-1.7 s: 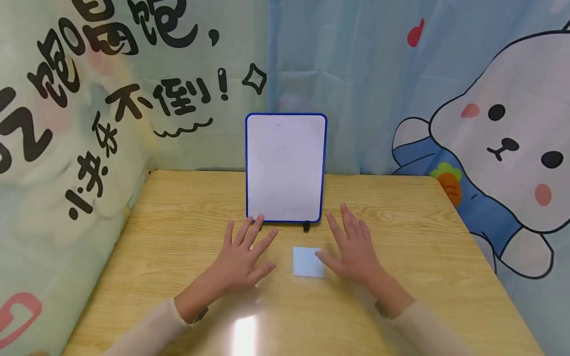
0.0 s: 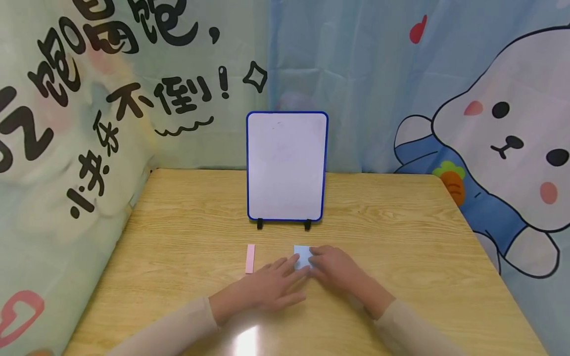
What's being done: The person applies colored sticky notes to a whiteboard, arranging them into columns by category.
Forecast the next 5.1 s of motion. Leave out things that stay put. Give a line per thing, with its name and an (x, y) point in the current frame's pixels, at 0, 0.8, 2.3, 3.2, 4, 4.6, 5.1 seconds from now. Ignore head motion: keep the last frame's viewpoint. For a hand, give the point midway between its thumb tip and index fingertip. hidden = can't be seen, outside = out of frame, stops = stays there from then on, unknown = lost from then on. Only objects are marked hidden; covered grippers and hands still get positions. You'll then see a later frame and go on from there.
light blue square sticky note: (305, 256) (306, 255) (309, 246) (310, 242) (311, 240) (314, 236) (319, 228)
right hand: (326, 261) (329, 250) (334, 235) (335, 231) (336, 229) (339, 225) (345, 220)

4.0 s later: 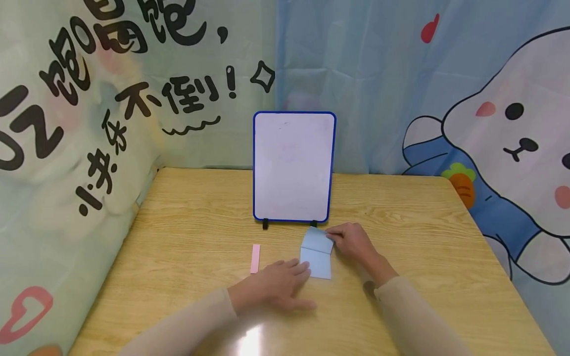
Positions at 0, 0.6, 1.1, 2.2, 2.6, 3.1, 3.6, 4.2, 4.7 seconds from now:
light blue square sticky note: (317, 241) (320, 238) (325, 230) (328, 224) (331, 218) (317, 193) (305, 169) (287, 142) (271, 135)
right hand: (342, 230) (346, 227) (351, 222) (355, 219) (359, 214) (346, 188) (334, 167) (318, 143) (303, 138)

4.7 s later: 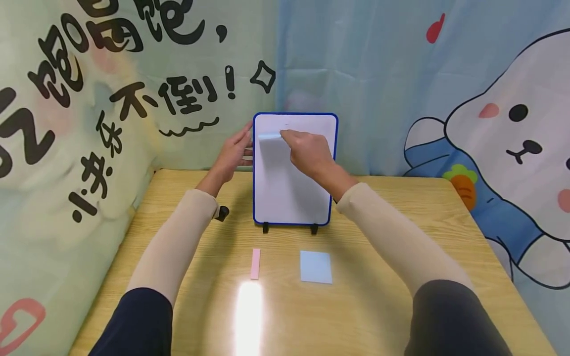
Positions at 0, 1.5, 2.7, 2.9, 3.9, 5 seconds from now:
light blue square sticky note: (272, 136) (271, 148) (270, 152) stops
right hand: (304, 139) (298, 157) (293, 162) (287, 163) unknown

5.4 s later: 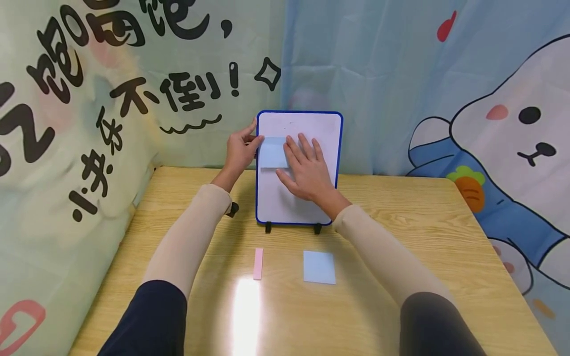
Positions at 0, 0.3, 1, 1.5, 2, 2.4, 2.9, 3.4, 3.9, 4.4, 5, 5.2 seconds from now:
left hand: (280, 130) (280, 130) (275, 138) (253, 162) (251, 190) unknown

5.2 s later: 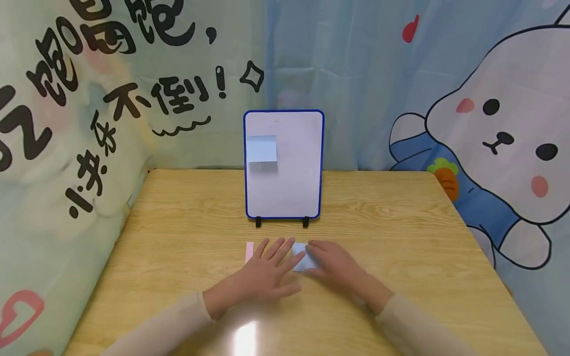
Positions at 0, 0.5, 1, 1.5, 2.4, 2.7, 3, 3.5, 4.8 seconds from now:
light blue square sticky note: (305, 257) (305, 257) (304, 256) (304, 254) (306, 248) (306, 246) (307, 243) (308, 239) (315, 218)
left hand: (318, 262) (318, 269) (317, 273) (315, 278) (320, 273) (320, 274) (320, 275) stops
right hand: (323, 252) (324, 256) (327, 261) (329, 255) (333, 242) (333, 238) (334, 234) (333, 230) (340, 214)

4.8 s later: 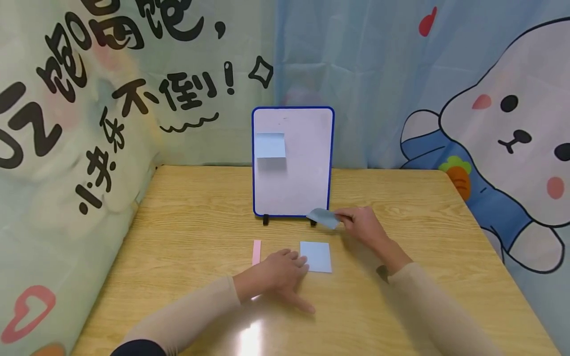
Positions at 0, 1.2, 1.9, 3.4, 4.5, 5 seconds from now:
light blue square sticky note: (323, 218) (321, 217) (318, 211) (273, 167) (269, 179) (269, 182)
left hand: (327, 279) (328, 276) (325, 253) (268, 155) (268, 155) (275, 161)
right hand: (349, 214) (348, 215) (346, 208) (305, 169) (299, 181) (296, 186)

